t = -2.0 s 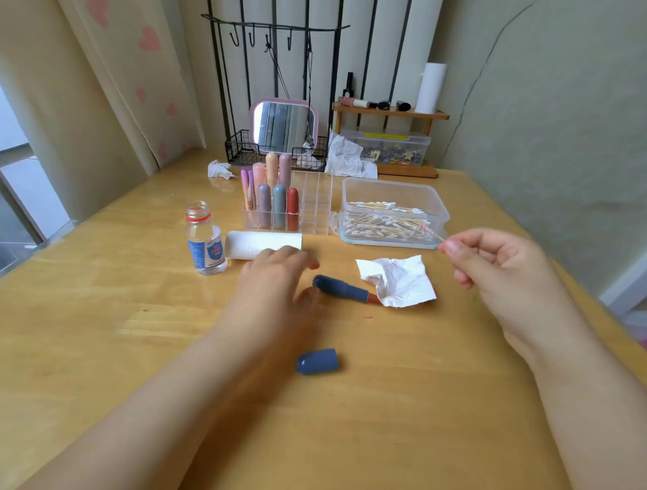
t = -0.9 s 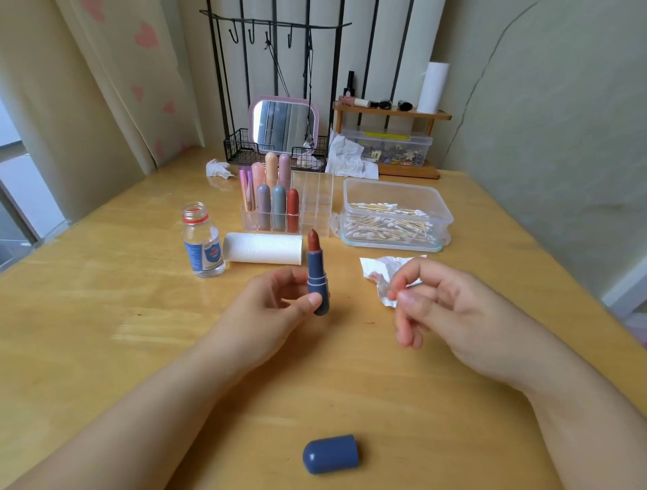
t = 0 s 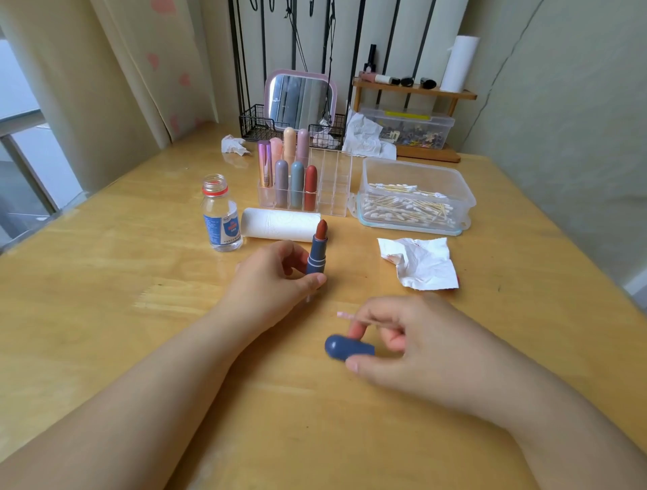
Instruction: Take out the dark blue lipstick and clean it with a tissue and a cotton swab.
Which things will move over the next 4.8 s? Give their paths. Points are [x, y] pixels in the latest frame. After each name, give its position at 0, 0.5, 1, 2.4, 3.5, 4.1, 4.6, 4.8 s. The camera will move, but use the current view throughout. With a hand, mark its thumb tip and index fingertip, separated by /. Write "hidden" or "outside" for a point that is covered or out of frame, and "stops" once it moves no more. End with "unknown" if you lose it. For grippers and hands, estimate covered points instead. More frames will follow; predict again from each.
dark blue lipstick: [316, 259] [315, 255] [314, 257] [317, 242] stops
dark blue lipstick cap: [349, 349] [359, 324] [361, 323] [345, 271] [345, 272] [347, 272] [348, 277] [323, 263]
pink-tipped cotton swab: [372, 322] [386, 305] [388, 304] [405, 273] [396, 293] [404, 285] [400, 282] [398, 281]
left hand: [327, 274]/[312, 268] [315, 268]/[317, 260] [317, 278]/[314, 263] [337, 259]/[358, 275] [333, 258]/[356, 272] [334, 258]/[357, 271] [338, 261]/[356, 277] [317, 244]/[317, 265]
right hand: [340, 365]/[349, 348] [350, 336]/[362, 327] [354, 336]/[365, 325] [395, 279]/[394, 282] [392, 287]/[391, 302] [388, 284]/[387, 296] [389, 283]/[382, 293] [386, 285]/[390, 297]

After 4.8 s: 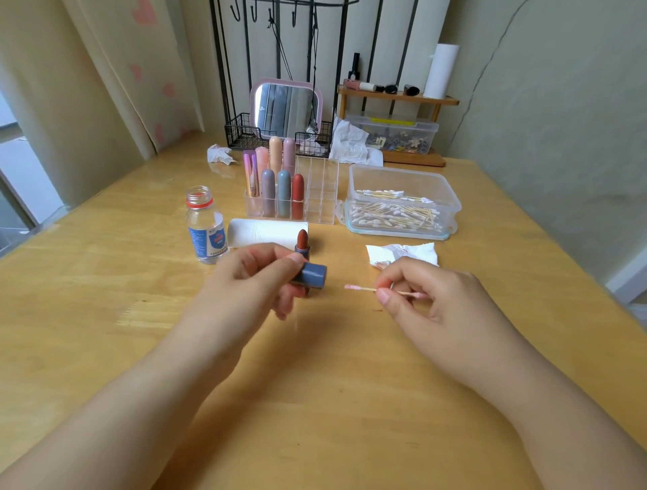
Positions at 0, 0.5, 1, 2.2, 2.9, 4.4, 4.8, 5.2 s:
dark blue lipstick: [302, 254] [302, 254] [285, 267] [289, 259] [274, 250] [299, 246] [274, 284] [297, 288]
dark blue lipstick cap: [309, 275] [263, 267] [254, 268] [257, 266] [247, 260] [264, 265] [254, 245] [287, 264]
pink-tipped cotton swab: [385, 291] [361, 324] [352, 325] stops
left hand: [304, 255]/[304, 276] [251, 249]/[261, 259] [270, 237]/[237, 261] [298, 260]/[325, 256] [297, 247]/[317, 246] [291, 239]/[305, 225] [242, 214]/[264, 223] [282, 238]/[314, 240]
right hand: [375, 294]/[378, 306] [352, 320]/[343, 311] [291, 288]/[292, 260] [273, 302]/[320, 291] [288, 286]/[285, 279] [300, 271]/[295, 278] [278, 306]/[281, 314] [289, 298]/[296, 307]

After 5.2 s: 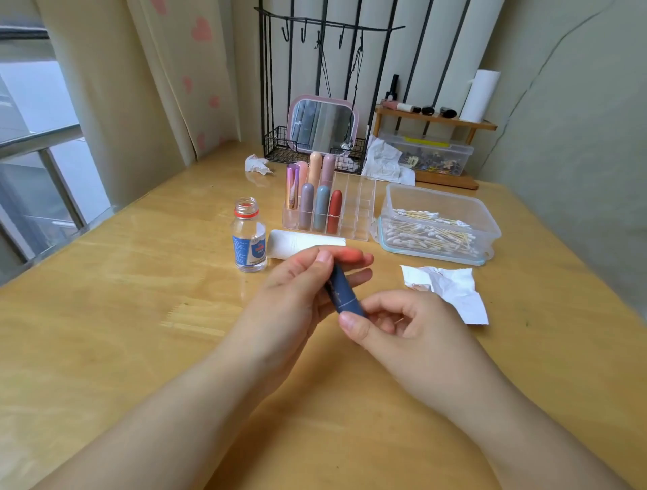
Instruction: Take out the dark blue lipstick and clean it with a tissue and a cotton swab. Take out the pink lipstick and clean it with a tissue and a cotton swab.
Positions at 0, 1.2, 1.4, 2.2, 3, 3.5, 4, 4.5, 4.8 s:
dark blue lipstick: [350, 308] [366, 200] [356, 198] [350, 219] stops
dark blue lipstick cap: [337, 282] [374, 180] [362, 179] [353, 200] stops
pink lipstick: [327, 180] [327, 180] [327, 180] [327, 180] [340, 135] [408, 250] [414, 248] [356, 241] [341, 250]
pink lipstick cap: [329, 164] [329, 164] [329, 164] [329, 164] [348, 118] [436, 225] [447, 226] [391, 259] [374, 287]
left hand: [332, 255]/[363, 260] [347, 226]/[342, 211] [352, 219]/[345, 208] [336, 231]/[327, 241] [344, 219]/[331, 229] [409, 263]/[409, 255] [398, 256]/[395, 256] [359, 262]/[355, 253] [346, 268]/[345, 261]
right hand: [338, 317]/[341, 325] [366, 194]/[366, 173] [357, 189]/[354, 174] [342, 152]/[342, 133] [349, 113]/[343, 114] [424, 231]/[425, 220] [439, 220]/[443, 216] [390, 267]/[397, 260] [361, 280]/[372, 278]

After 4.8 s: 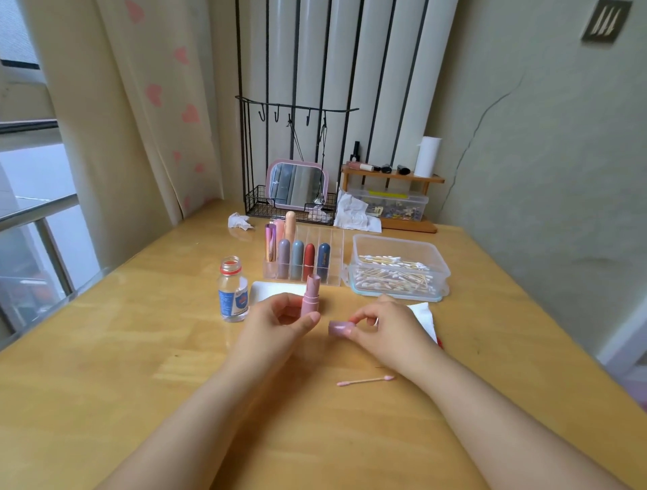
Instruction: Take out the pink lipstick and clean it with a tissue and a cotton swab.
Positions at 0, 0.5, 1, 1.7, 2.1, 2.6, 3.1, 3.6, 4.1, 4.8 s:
pink lipstick: [310, 299] [320, 305] [345, 318] [338, 317] [347, 314] [349, 326] [353, 337] [355, 331] [353, 335] [348, 330]
left hand: [317, 313]/[316, 308] [330, 324]/[326, 323] [352, 343]/[362, 336] [346, 337]/[352, 332] [360, 345]/[363, 334] [350, 320]/[360, 310] [352, 331]/[365, 330] [352, 319]/[365, 323] [341, 319]/[366, 324] [341, 316]/[364, 328]
right hand: [331, 323]/[341, 320] [340, 326]/[342, 298] [347, 357]/[340, 341] [417, 330]/[441, 330] [356, 339]/[335, 337] [359, 348]/[335, 342] [364, 328]/[330, 355] [366, 344]/[339, 338] [364, 329]/[327, 358] [365, 332]/[329, 362]

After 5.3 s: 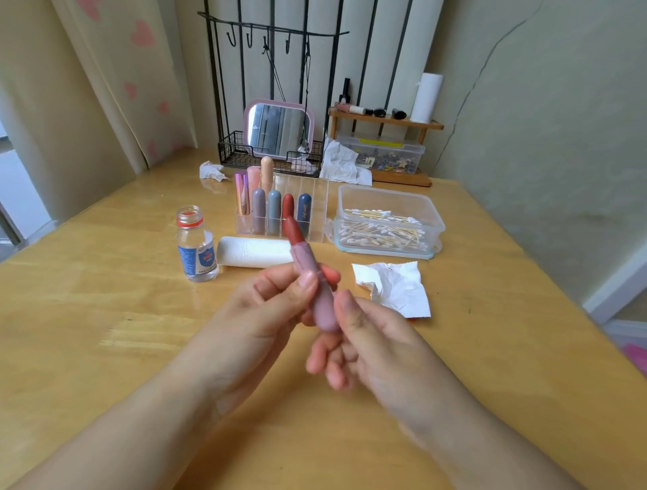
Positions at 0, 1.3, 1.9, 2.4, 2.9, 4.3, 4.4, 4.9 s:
pink lipstick: [313, 278] [356, 276] [369, 290] [369, 294] [373, 291] [379, 290] [376, 286] [375, 284]
crumpled white tissue: [394, 288] [346, 291] [356, 290] [357, 287] [360, 285] [367, 281] stops
left hand: [328, 279]/[343, 283] [360, 330]/[354, 317] [356, 298]/[365, 332] [352, 299]/[361, 341] [353, 303]/[370, 336] [364, 316]/[373, 334] [380, 343]/[370, 319] [361, 337]/[366, 309]
right hand: [334, 288]/[312, 333] [350, 287]/[336, 285] [368, 273]/[351, 303] [382, 272]/[354, 301] [378, 272]/[365, 297] [397, 266]/[376, 289] [399, 265]/[378, 289] [403, 267]/[382, 287]

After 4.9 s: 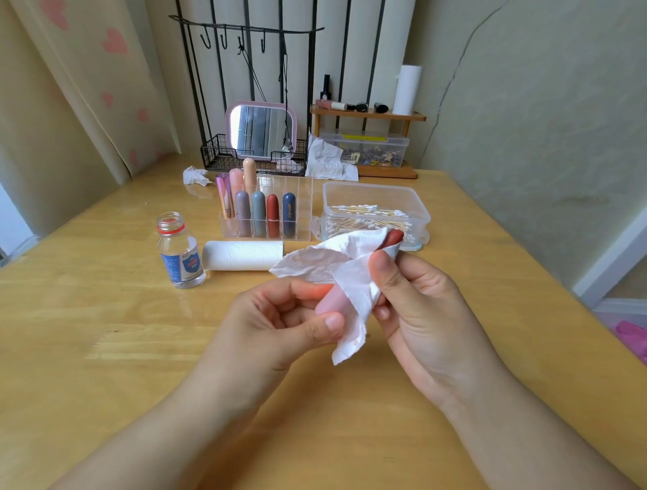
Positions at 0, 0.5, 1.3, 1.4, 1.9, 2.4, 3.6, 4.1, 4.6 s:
pink lipstick: [354, 279] [356, 279] [358, 283] [358, 284] [329, 251] [333, 262] [272, 283] [273, 282] [265, 274]
pink lipstick cap: hidden hidden hidden hidden hidden hidden [311, 294] [306, 290] [331, 301]
crumpled white tissue: [346, 273] [348, 271] [347, 277] [347, 277] [390, 264] [365, 262] [388, 291] [320, 297] [365, 309]
left hand: [344, 332]/[347, 305] [344, 324]/[346, 305] [347, 308]/[353, 322] [336, 304]/[347, 322] [328, 284]/[347, 287] [331, 303]/[318, 293] [279, 298]/[267, 295] [283, 298]/[268, 289] [282, 300]/[274, 303]
right hand: [378, 260]/[361, 282] [382, 257]/[363, 282] [369, 259]/[353, 279] [361, 256]/[353, 284] [406, 237]/[415, 267] [359, 280]/[350, 291] [395, 264]/[385, 283] [293, 292]/[296, 280] [320, 309]/[327, 303]

